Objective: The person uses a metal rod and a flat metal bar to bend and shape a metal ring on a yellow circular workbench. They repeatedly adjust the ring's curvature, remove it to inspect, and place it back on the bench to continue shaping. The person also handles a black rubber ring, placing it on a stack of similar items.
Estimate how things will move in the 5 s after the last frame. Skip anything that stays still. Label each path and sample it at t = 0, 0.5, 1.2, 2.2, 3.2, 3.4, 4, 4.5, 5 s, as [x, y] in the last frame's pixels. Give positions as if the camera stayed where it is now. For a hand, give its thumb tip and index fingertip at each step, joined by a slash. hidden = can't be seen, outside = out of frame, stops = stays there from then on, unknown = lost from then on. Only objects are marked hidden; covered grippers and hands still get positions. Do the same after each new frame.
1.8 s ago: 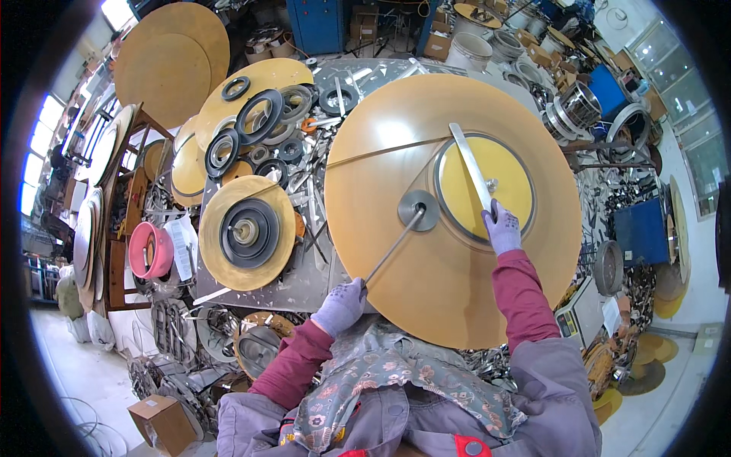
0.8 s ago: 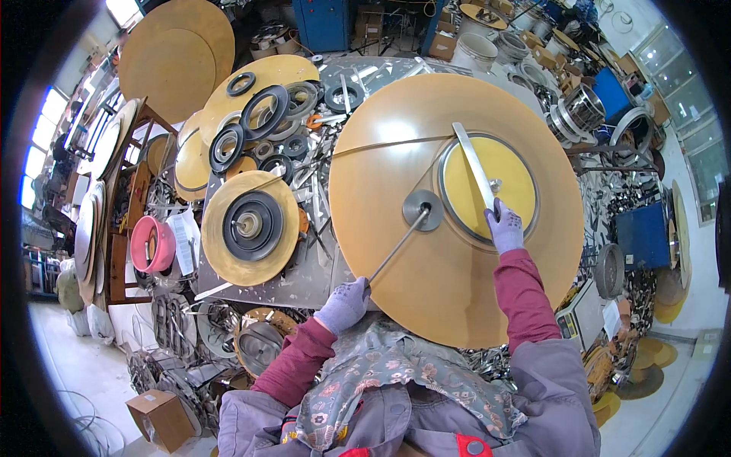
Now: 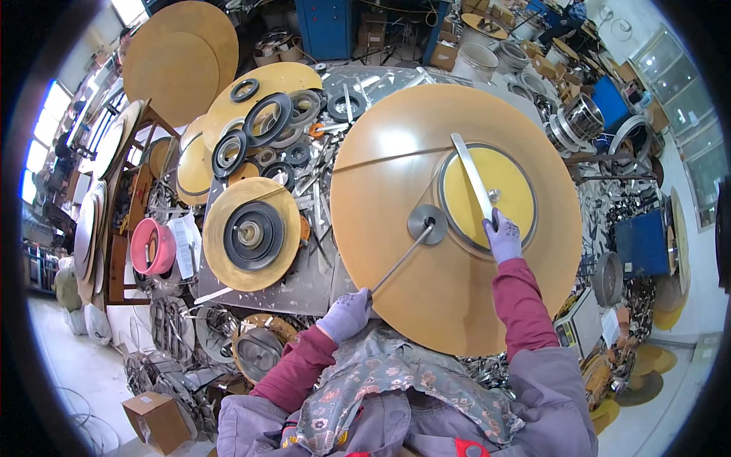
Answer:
metal rod with round guide disc: [404, 256] [405, 258] [406, 250] [406, 257] [390, 240] [386, 242] [403, 253] [401, 247] [401, 246]
flat metal bar: [475, 183] [477, 183] [474, 191] [475, 160] [561, 244] [524, 208] [481, 178] [472, 177] [478, 177]
left hand: [370, 304]/[365, 301] [371, 302]/[365, 300] [372, 301]/[368, 296] [371, 307]/[367, 303] [353, 286]/[350, 281] [352, 290]/[350, 285] [368, 301]/[365, 299] [369, 298]/[365, 296] [368, 294]/[363, 292]
right hand: [486, 222]/[495, 212] [486, 222]/[495, 213] [495, 235]/[504, 219] [434, 152]/[430, 145] [589, 239]/[583, 234] [540, 222]/[535, 215] [488, 216]/[491, 205] [483, 214]/[487, 203] [489, 216]/[493, 204]

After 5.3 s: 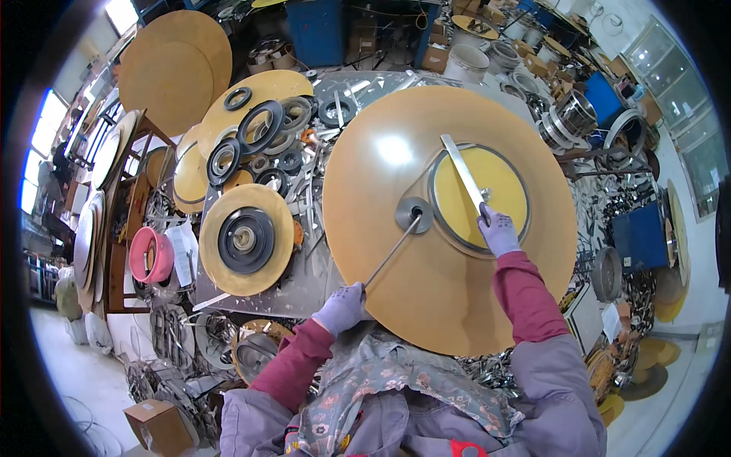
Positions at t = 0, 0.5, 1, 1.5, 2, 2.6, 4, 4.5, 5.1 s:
metal rod with round guide disc: [394, 248] [387, 250] [378, 242] [379, 248] [383, 232] [364, 242] [385, 231] [390, 243] [392, 253]
flat metal bar: [466, 179] [439, 245] [474, 227] [520, 157] [574, 164] [523, 225] [518, 270] [528, 255] [533, 211]
left hand: [363, 298]/[358, 296] [362, 302]/[358, 300] [350, 293]/[344, 291] [352, 300]/[351, 297] [354, 283]/[351, 283] [337, 296]/[334, 295] [361, 284]/[356, 282] [371, 301]/[367, 300] [380, 313]/[380, 313]
right hand: [480, 219]/[484, 207] [466, 296]/[468, 277] [491, 276]/[497, 254] [533, 174]/[529, 153] [577, 167]/[575, 157] [544, 239]/[538, 221] [524, 323]/[527, 305] [534, 304]/[539, 288] [533, 254]/[537, 239]

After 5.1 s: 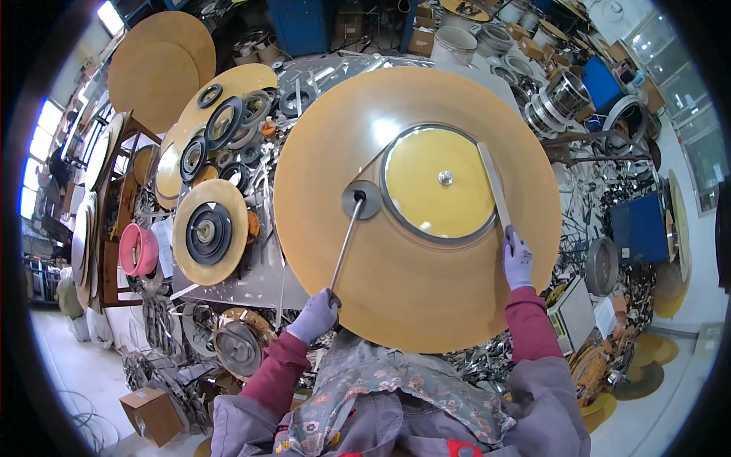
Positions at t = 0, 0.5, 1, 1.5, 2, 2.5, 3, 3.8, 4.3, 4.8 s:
metal rod with round guide disc: [347, 241] [366, 274] [358, 266] [328, 248] [323, 227] [363, 217] stops
flat metal bar: [498, 197] [495, 196] [474, 285] [506, 199] [521, 192] [528, 208] stops
left hand: [333, 303]/[333, 303] [353, 336]/[351, 331] [352, 330]/[352, 330] [329, 305]/[331, 306] [331, 288]/[325, 282] [370, 224]/[368, 210] [391, 189]/[382, 162] [346, 399]/[332, 390] [398, 444]/[393, 443] [376, 444]/[372, 442]
right hand: [507, 243]/[513, 227] [507, 244]/[511, 227] [470, 298]/[477, 279] [525, 230]/[525, 217] [526, 236]/[533, 219] [500, 182]/[496, 166] [500, 203]/[509, 193] [369, 297]/[353, 290] [330, 403]/[321, 403] [352, 430]/[349, 430]

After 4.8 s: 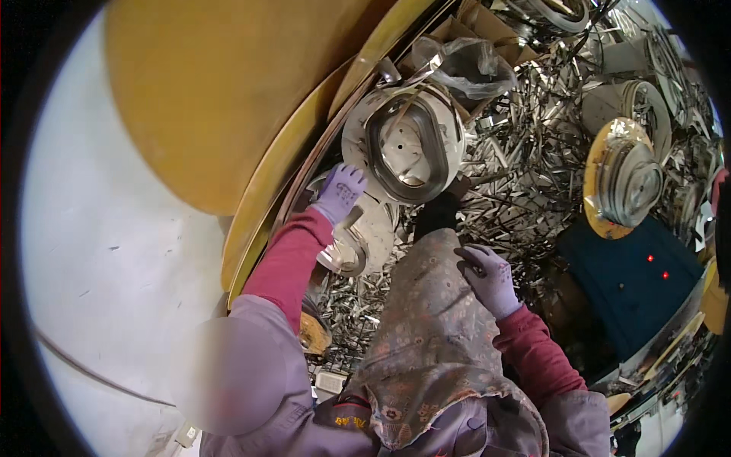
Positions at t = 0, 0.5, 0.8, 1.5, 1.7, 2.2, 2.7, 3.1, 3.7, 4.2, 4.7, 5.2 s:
oval coil of metal strip: [407, 149] [408, 150] [407, 150] [490, 205] [603, 289] hidden hidden hidden hidden hidden hidden hidden
narrow black ring: [672, 350] [672, 350] [672, 350] [672, 350] [672, 350] [672, 350] [672, 350] [672, 350] [677, 368] [666, 369] stops
wide black ring: [684, 311] [684, 311] [684, 311] [684, 311] [684, 311] [684, 311] [684, 311] [684, 311] [684, 311] [653, 358] [665, 339] [671, 354]
left hand: [357, 188]/[362, 180] [366, 169]/[380, 161] [364, 168]/[371, 164] [434, 185]/[445, 178] [559, 236]/[564, 217] unknown
right hand: [463, 267]/[462, 252] [463, 294]/[460, 281] [467, 292]/[465, 281] [510, 317]/[509, 302] [530, 326]/[536, 307] [676, 307]/[690, 279] [660, 372]/[655, 367] [672, 366]/[685, 356] [665, 372]/[670, 370] [653, 372]/[663, 369] [651, 366]/[662, 359] [644, 412]/[652, 414]

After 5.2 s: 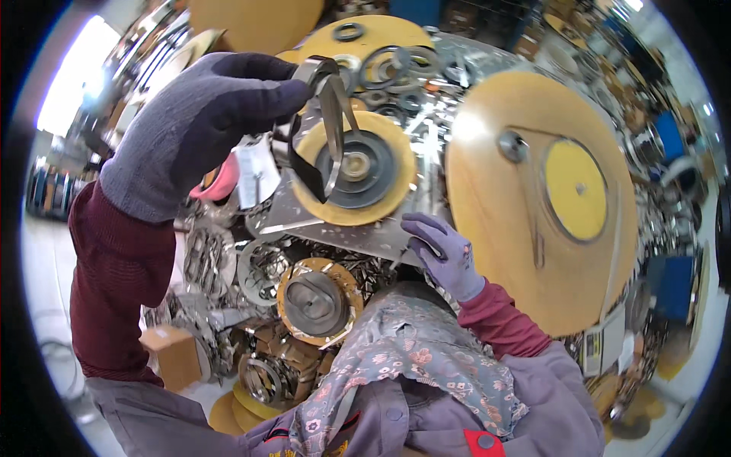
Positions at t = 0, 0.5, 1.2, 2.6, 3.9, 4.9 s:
oval coil of metal strip: [320, 128] [647, 269] [567, 296] [563, 295] stops
left hand: [297, 90]/[293, 87] [663, 269]/[653, 251] [539, 281]/[541, 278] [522, 328]/[546, 317] [524, 323]/[544, 315] [516, 327]/[537, 314]
right hand: [417, 243]/[406, 224] [594, 308]/[604, 296] [558, 332]/[576, 308] [556, 314]/[560, 309] [553, 313]/[557, 308] [546, 309]/[556, 296]

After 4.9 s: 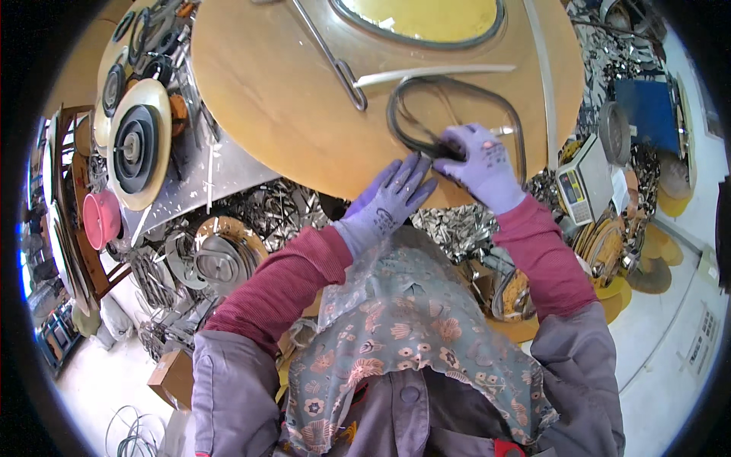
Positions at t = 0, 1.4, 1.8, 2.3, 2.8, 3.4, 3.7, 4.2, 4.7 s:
oval coil of metal strip: [457, 131] hidden hidden [475, 121] [568, 103] hidden [130, 399] [47, 165] [129, 136]
loose thin metal strip: [434, 71] [438, 51] [281, 149] [79, 358] [119, 300] hidden hidden hidden hidden
left hand: [406, 205]/[430, 177] [344, 134]/[413, 174] [129, 306]/[140, 272] unknown

